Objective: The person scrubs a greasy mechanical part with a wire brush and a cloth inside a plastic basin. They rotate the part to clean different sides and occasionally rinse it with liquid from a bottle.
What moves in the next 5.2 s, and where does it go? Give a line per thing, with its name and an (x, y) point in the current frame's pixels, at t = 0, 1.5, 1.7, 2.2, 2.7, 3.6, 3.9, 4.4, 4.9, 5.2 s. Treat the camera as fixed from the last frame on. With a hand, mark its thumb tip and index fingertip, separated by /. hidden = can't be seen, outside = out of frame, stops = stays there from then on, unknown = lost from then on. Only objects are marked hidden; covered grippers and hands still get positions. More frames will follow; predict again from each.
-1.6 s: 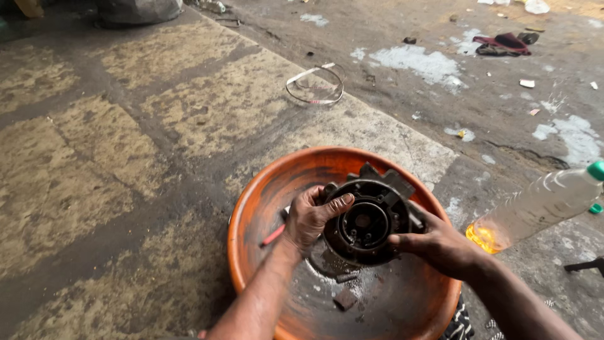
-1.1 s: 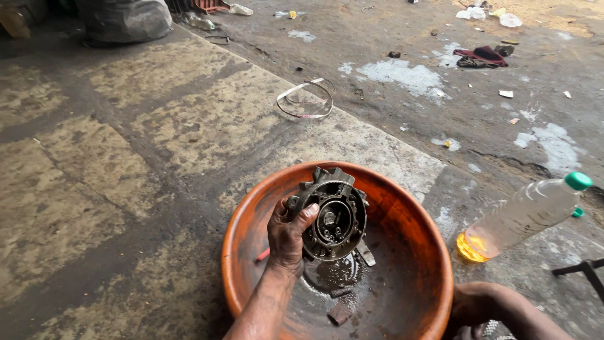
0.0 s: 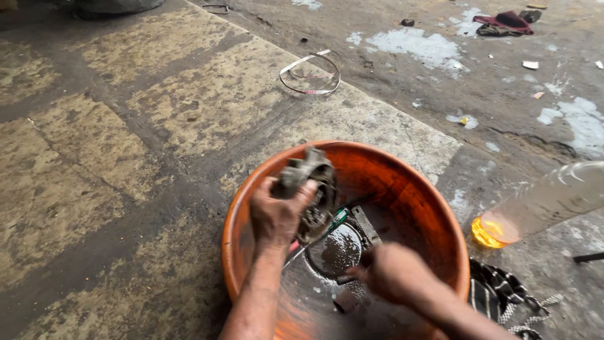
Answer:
round greasy metal housing: (310, 196) (335, 204) (335, 203) (338, 231) (336, 231) (340, 226) (340, 225) (341, 225) (340, 227) (342, 230)
small brown sandpaper piece: (345, 301) (482, 253) (478, 246) (466, 222) (350, 242) hidden hidden hidden hidden hidden
left hand: (308, 186)/(294, 186) (310, 196)/(310, 187) (296, 188)/(313, 181) (342, 213)/(328, 207) (351, 205)/(329, 210) (357, 210)/(334, 214) (355, 208)/(332, 210) (358, 208)/(334, 208) (355, 212)/(333, 215) (359, 216)/(334, 213)
right hand: (357, 273)/(368, 269) (482, 254)/(478, 259) (460, 268)/(463, 270) (459, 230)/(459, 224) (357, 253)/(349, 239) (351, 258)/(340, 249) (352, 253)/(348, 247) (354, 263)/(332, 253) (366, 257)/(349, 248) (369, 261)/(350, 250)

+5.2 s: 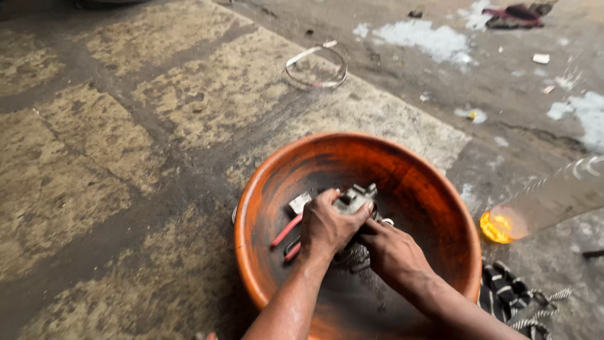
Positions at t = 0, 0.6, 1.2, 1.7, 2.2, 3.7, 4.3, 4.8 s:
flat metal scraper blade: (386, 219) (386, 219) hidden hidden (394, 214) (374, 229) (376, 229) hidden
small brown sandpaper piece: hidden (365, 231) (371, 220) (378, 287) stops
left hand: (370, 203)/(344, 201) (360, 192)/(340, 197) (367, 198)/(346, 202) (363, 198)/(343, 203) (361, 192)/(341, 200) (374, 204)/(350, 208) stops
right hand: (377, 248)/(358, 238) (364, 225)/(377, 226) (359, 223)/(370, 220) (380, 210)/(387, 202) (418, 220)/(415, 211) (360, 237)/(370, 244) (364, 239)/(376, 249) (353, 244)/(358, 258)

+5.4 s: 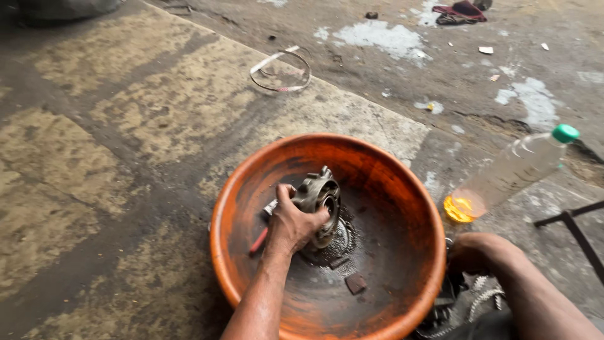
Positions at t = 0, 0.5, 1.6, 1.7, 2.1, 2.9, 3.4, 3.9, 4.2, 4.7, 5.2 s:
round greasy metal housing: (319, 206) (317, 219) (322, 224) stops
left hand: (325, 207)/(294, 191) (315, 207)/(309, 197) (344, 206)/(315, 186) (341, 203)/(315, 185) (343, 205)/(315, 186) (345, 208)/(318, 187) (344, 210)/(318, 186) (344, 212)/(321, 189) (344, 215)/(324, 196) (345, 216)/(324, 194) (346, 214)/(329, 194)
right hand: (452, 268)/(463, 274) (380, 234)/(382, 227) (347, 249)/(349, 253) (345, 271)/(350, 274) (353, 235)/(351, 235) (352, 238)/(351, 240) (351, 251)/(347, 242) (345, 241)/(346, 242) (338, 241)/(343, 247) (330, 263)/(329, 271) (332, 252)/(337, 263)

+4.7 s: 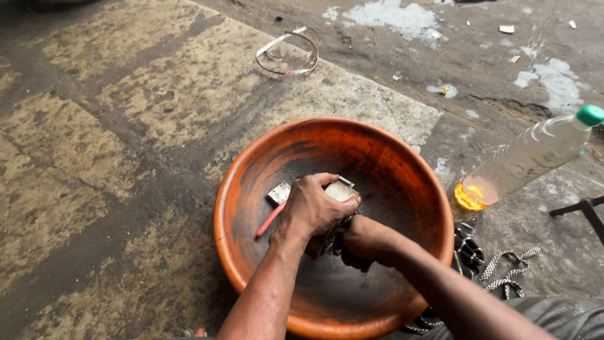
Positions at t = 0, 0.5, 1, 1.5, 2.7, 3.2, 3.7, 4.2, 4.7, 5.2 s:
round greasy metal housing: (333, 212) (333, 210) (333, 209) (334, 208) (333, 212) (335, 206) (333, 206) (339, 210) (324, 192) (329, 188)
flat metal scraper blade: (349, 217) (348, 217) (347, 217) hidden (350, 218) (344, 223) (341, 226) (351, 212) (362, 197) (343, 203)
left hand: (356, 199)/(335, 178) (357, 197)/(340, 178) (357, 196)/(336, 176) (357, 195)/(338, 176) (357, 196)/(337, 174) (355, 194)/(342, 181) (354, 191)/(334, 169) (352, 225)/(335, 175) (322, 171)/(310, 183) (340, 182)/(324, 182)
right hand: (339, 248)/(338, 256) (341, 237)/(346, 248) (354, 230)/(354, 230) (351, 234)/(353, 238) (353, 235)/(358, 236) (355, 235)/(353, 235) (351, 232)/(351, 234) (351, 233)/(343, 226) (354, 205)/(358, 202) (346, 218)/(339, 215)

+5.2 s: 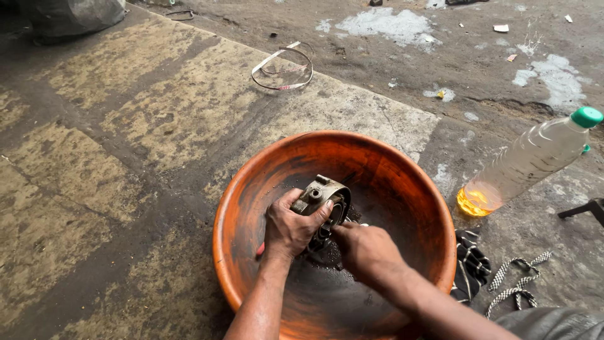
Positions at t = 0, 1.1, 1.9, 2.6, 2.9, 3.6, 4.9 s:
round greasy metal housing: (322, 210) (318, 191) (328, 197) (333, 194) (329, 195) (333, 191) (334, 206)
black and white striped cloth: (471, 264) (471, 264) (440, 242) (438, 250) (439, 249) (439, 249) (429, 238)
flat metal scraper blade: (334, 228) hidden (526, 274) stops
left hand: (332, 203)/(316, 203) (310, 179)/(304, 183) (332, 191)/(321, 194) (334, 195)/(318, 200) (332, 200)/(318, 201) (334, 199)/(317, 203) (319, 187)/(315, 199)
right hand: (343, 238)/(335, 235) (467, 220)/(481, 232) (357, 243)/(342, 212) (376, 208)/(376, 193) (367, 240)/(344, 213) (361, 225)/(350, 208) (379, 195)/(371, 191)

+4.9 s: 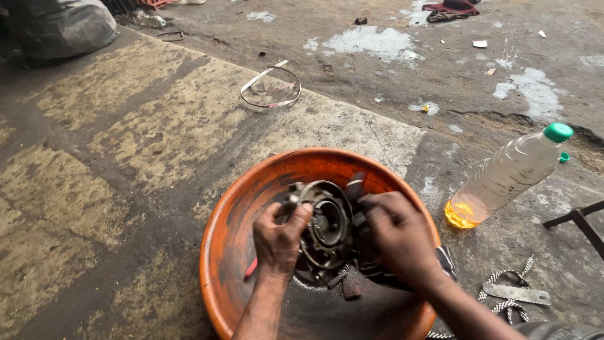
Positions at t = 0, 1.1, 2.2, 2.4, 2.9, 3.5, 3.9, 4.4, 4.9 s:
round greasy metal housing: (320, 225) (307, 218) (298, 225) (312, 235) (299, 231) (308, 244) (310, 244) (319, 248) (321, 231)
black and white striped cloth: (411, 264) (416, 277) (427, 326) stops
flat metal scraper blade: (516, 294) (516, 294) (516, 294) (491, 269) (440, 219) (393, 228) (351, 236) (323, 232) (342, 233)
left hand: (304, 206)/(300, 218) (287, 206)/(283, 220) (269, 199)/(276, 200) (280, 204)/(293, 211) (282, 206)/(283, 212) (306, 216)/(301, 220) (311, 217)/(304, 222) (316, 216)/(310, 227) (327, 217)/(317, 216)
right hand: (365, 213)/(357, 208) (387, 233)/(371, 236) (482, 286)/(478, 269) (501, 292)/(515, 278) (472, 241)/(474, 234) (443, 275)/(468, 264) (372, 235)/(363, 217) (353, 243)/(345, 226) (356, 235)/(354, 221)

